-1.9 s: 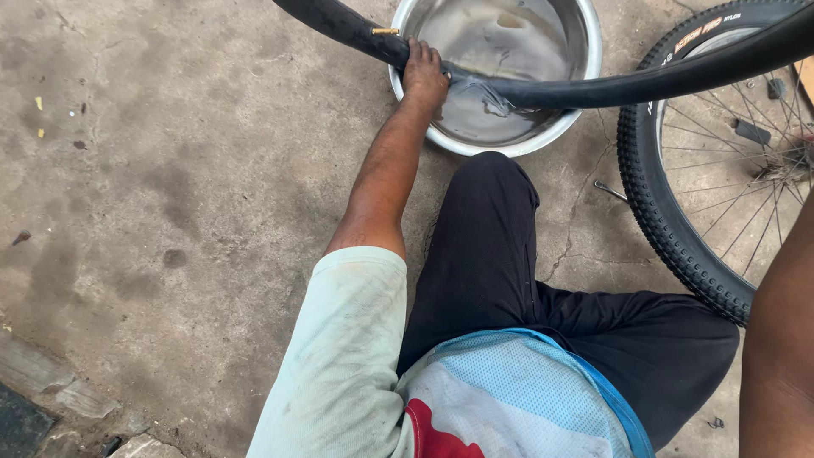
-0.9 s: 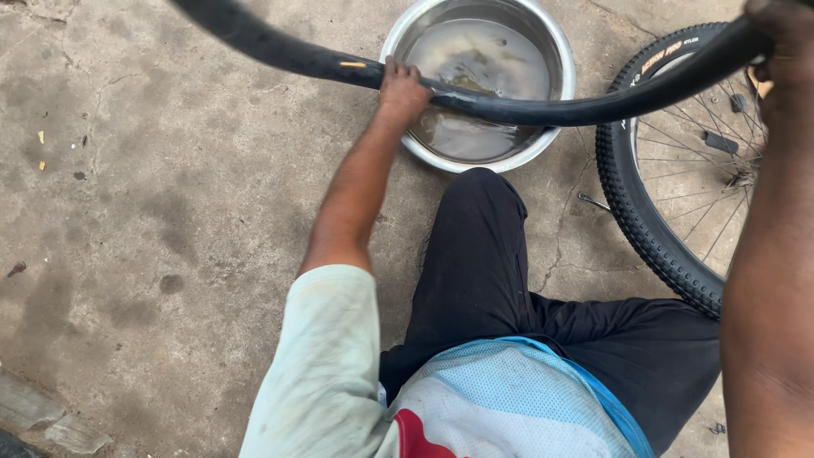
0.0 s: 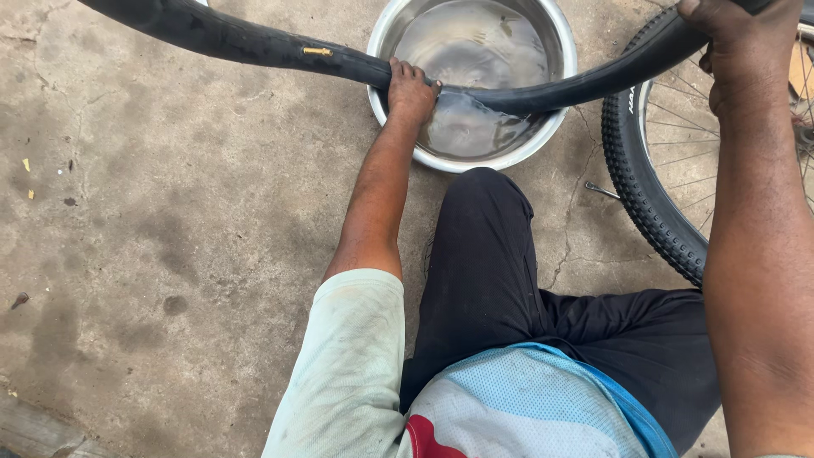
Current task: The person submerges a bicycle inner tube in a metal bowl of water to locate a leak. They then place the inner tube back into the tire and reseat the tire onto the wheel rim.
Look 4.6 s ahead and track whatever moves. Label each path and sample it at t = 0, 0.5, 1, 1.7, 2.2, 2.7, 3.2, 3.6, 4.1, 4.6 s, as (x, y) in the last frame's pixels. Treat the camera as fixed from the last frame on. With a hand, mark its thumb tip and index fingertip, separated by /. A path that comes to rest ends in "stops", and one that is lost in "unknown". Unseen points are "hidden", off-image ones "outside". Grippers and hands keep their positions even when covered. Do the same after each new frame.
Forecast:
black bicycle inner tube: (471, 99) (444, 103) (408, 108) (491, 98) (484, 115) (456, 97) (474, 102) (469, 104) (444, 99) (480, 84)
left hand: (425, 100)/(435, 85) (392, 101)/(407, 86) (410, 105)/(412, 90) (429, 92)/(426, 81) (396, 107)/(421, 103) (409, 108)/(418, 100) (422, 113)/(415, 100) (399, 111)/(400, 105) (407, 112)/(401, 101) (400, 101)/(396, 96)
right hand: (688, 18)/(709, 7) (632, 43)/(659, 34) (629, 69)/(646, 67) (668, 42)/(667, 51) outside (695, 21)/(701, 25) (701, 8)/outside (684, 16)/outside (605, 36)/(625, 28) (630, 39)/(644, 42)

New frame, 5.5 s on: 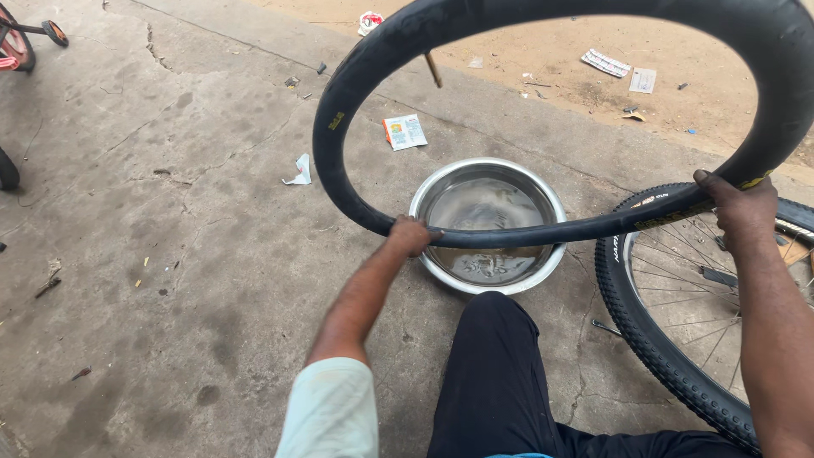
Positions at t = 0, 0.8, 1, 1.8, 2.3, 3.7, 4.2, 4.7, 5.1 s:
black bicycle inner tube: (509, 237) (517, 250) (520, 244) (505, 232) (511, 232) (513, 230) (484, 231) (496, 230) (500, 233)
left hand: (426, 241)/(442, 235) (451, 253)/(451, 248) (449, 248)/(449, 245) (451, 236)/(448, 230) (446, 235)/(447, 233) (454, 238)/(445, 236) (423, 229)/(425, 230) (452, 240)/(447, 233) (452, 243)/(448, 237)
right hand: (699, 174)/(720, 178) (690, 181)/(693, 190) (673, 179)/(687, 190) (640, 194)/(652, 191) (631, 193)/(655, 194) (624, 193)/(638, 196) (652, 178)/(670, 173) (638, 187)/(647, 189) (636, 181)/(652, 183)

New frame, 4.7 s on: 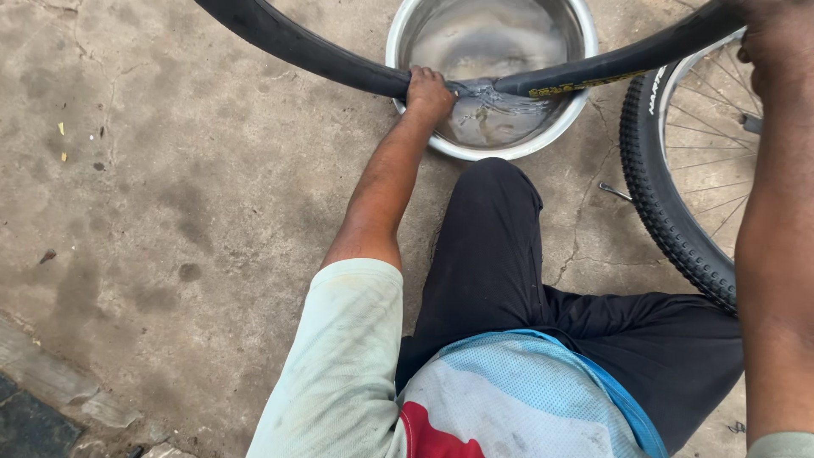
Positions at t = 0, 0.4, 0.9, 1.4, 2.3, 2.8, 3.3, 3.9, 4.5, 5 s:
black bicycle inner tube: (509, 85) (515, 90) (476, 86) (487, 87) (457, 81) (468, 82) (467, 84) (463, 78) (456, 86) (450, 90)
left hand: (450, 102)/(443, 92) (450, 104)/(444, 96) (420, 94)/(432, 90) (455, 95)/(445, 89) (411, 88)/(431, 83) (441, 88)/(452, 84) (430, 87)/(447, 86) (431, 91)/(452, 86) (419, 76)/(434, 76) (411, 81)/(430, 79)
right hand: (730, 5)/(740, 7) outside (646, 18)/outside (645, 23)/(661, 14) (611, 45)/(625, 46) (587, 52)/(596, 55) outside outside (606, 21)/(616, 22) (595, 28)/(604, 29)

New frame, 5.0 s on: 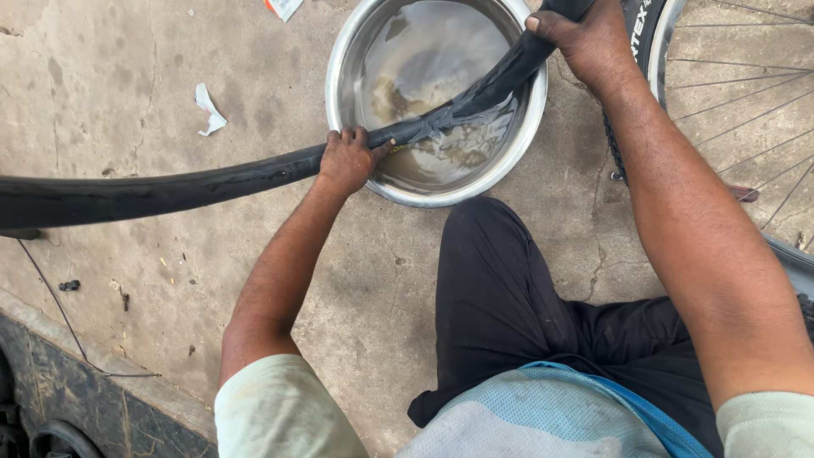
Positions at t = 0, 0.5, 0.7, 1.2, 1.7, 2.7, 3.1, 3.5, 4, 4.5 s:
black bicycle inner tube: (426, 126) (406, 130) (407, 125) (418, 147) (681, 221) (643, 194) (639, 199) (621, 171) (545, 259) (556, 255)
left hand: (370, 163)/(391, 144) (345, 168)/(374, 151) (351, 160)/(378, 144) (355, 176)/(384, 143) (567, 200)/(545, 140) (600, 210)/(594, 183) (592, 211)/(587, 184) (579, 232)/(594, 189) (501, 238)/(527, 184) (490, 226)/(520, 175)
right hand: (533, 22)/(555, 3) (525, 58)/(539, 39) (537, 44)/(556, 21) (717, 76)/(723, 78) outside (760, 346)/(746, 338) (721, 327)/(785, 287) (744, 306)/(785, 288) (584, 371)/(619, 333) (726, 365)/(728, 344)

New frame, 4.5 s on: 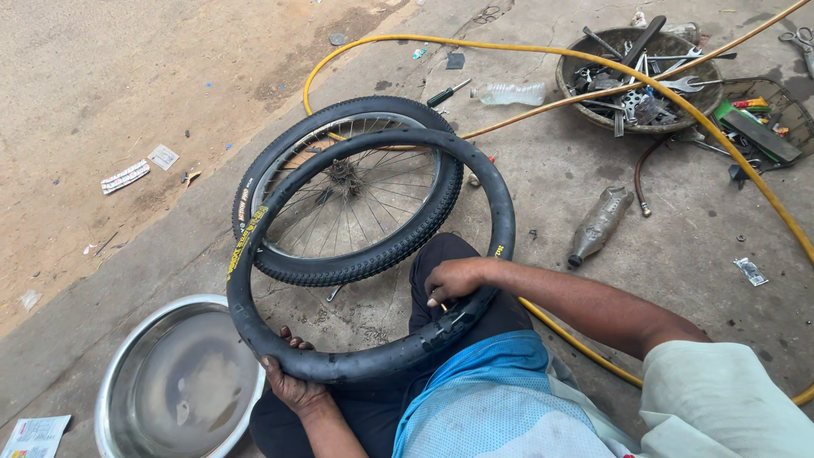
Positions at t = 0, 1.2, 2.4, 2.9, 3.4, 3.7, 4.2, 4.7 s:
black bicycle inner tube: (369, 365) (372, 343) (381, 344) (383, 341) (381, 342) (381, 341) (355, 349) (346, 359)
left hand: (266, 362)/(273, 332) (299, 348)/(304, 319) stops
right hand: (431, 307)/(433, 302) (372, 309)/(385, 311) (376, 311)/(380, 315) (375, 307)/(384, 311) (377, 308)/(377, 312) (379, 306)/(377, 310) (370, 304)/(379, 306) (369, 309)/(372, 313)

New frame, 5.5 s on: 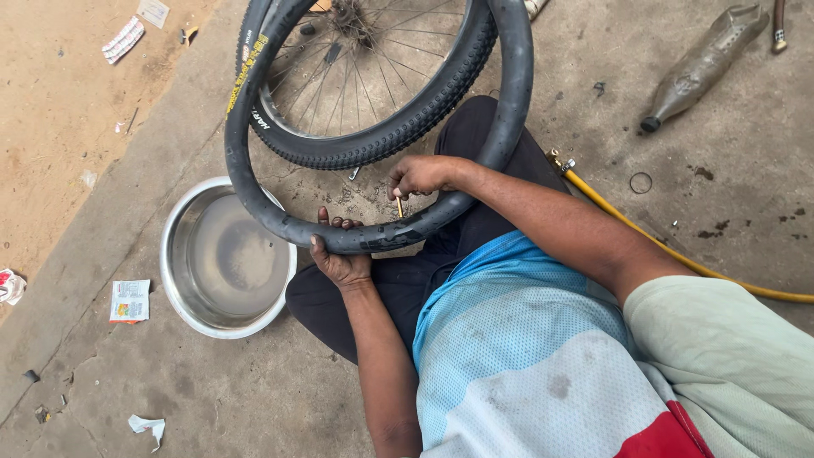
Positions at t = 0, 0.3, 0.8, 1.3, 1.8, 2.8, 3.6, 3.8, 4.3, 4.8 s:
black bicycle inner tube: (382, 237) (380, 236) (382, 237) (385, 242) (392, 231) (393, 228) (435, 216) (455, 205) (464, 204) (468, 209)
left hand: (315, 240)/(322, 210) (316, 239)/(323, 211) (316, 240)/(322, 212) (317, 244)/(323, 217) (320, 234)/(326, 208) (321, 229)/(327, 203) (341, 222)/(339, 219) (352, 214)/(335, 224) (402, 194)/(381, 183) (432, 211)/(423, 187)
right hand: (394, 194)/(394, 199) (394, 195)/(400, 195) (392, 195)/(395, 195) (398, 184)/(390, 183) (399, 192)/(405, 187) (403, 192)/(408, 187) (510, 214)/(519, 213) (464, 259)/(491, 243) (489, 273)/(510, 253) (460, 265)/(471, 247)

